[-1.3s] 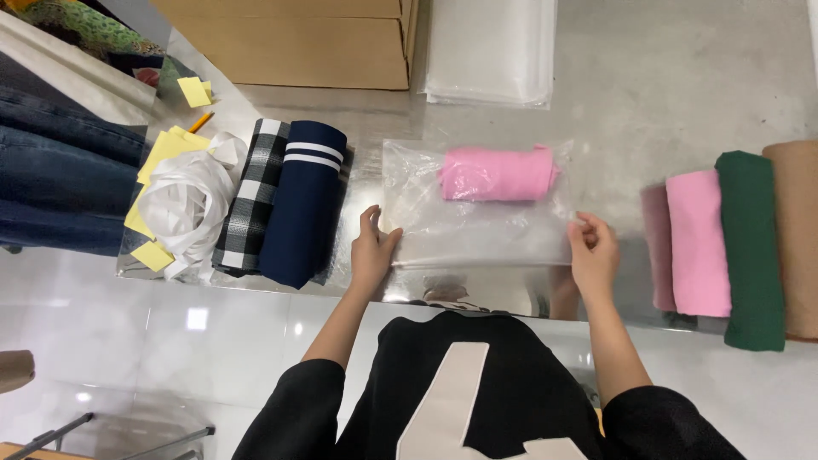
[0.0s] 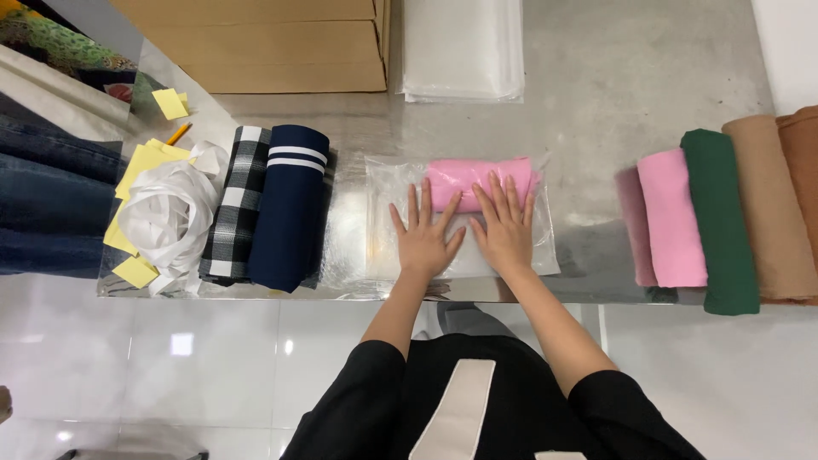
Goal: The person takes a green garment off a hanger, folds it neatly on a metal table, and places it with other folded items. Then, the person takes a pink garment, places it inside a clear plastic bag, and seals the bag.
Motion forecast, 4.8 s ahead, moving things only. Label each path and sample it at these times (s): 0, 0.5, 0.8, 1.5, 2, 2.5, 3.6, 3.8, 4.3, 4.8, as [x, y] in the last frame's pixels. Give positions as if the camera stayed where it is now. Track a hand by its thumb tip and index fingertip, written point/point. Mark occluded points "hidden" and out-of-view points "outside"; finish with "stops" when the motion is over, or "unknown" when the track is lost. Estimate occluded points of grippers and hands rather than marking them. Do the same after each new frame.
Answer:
clear plastic bag with rolled pink garment: [463, 208] [464, 210] [464, 214] [466, 215] [467, 215] [465, 205] [467, 181] [467, 183] [473, 211] [472, 250]
left hand: [465, 229]/[459, 193] [461, 233]/[438, 186] [436, 215]/[406, 182] [383, 229]/[341, 196] [378, 224]/[374, 226] [377, 211]/[376, 214] [380, 202]/[378, 205] [383, 203]/[378, 214] [381, 225]/[376, 235] [373, 244]/[369, 252]
right hand: [471, 219]/[473, 184] [458, 248]/[450, 224] [476, 258]/[477, 228] [547, 243]/[574, 221] [551, 222]/[560, 217] [545, 211]/[545, 212] [555, 199]/[555, 197] [556, 199]/[559, 201] [560, 238]/[563, 242] [559, 300]/[567, 290]

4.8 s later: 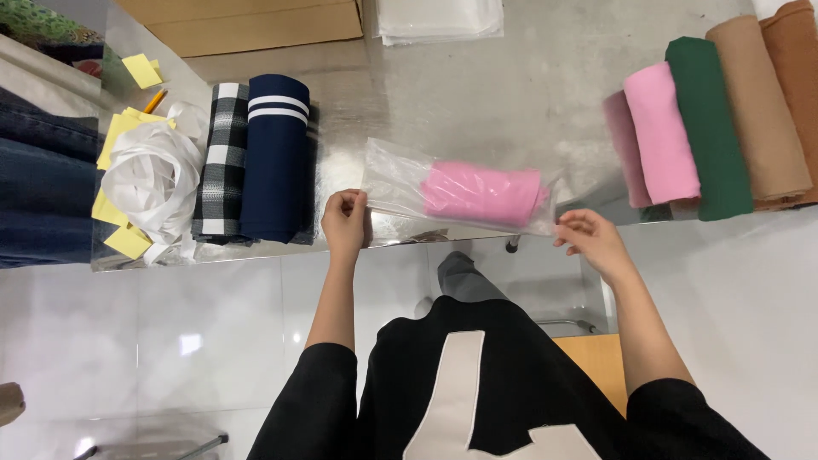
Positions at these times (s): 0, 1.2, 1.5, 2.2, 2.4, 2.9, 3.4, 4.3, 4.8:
clear plastic bag with rolled pink garment: [463, 190] [450, 194] [447, 195] [451, 195] [454, 191] [560, 154] [565, 148] [588, 142] [597, 142]
right hand: [553, 230]/[560, 221] [473, 212]/[500, 176] [471, 215]/[497, 181] [466, 222]/[496, 182] [466, 219]/[504, 188] [564, 165]/[608, 166] [560, 175]/[612, 141] [562, 179]/[558, 154] [548, 182]/[559, 155]

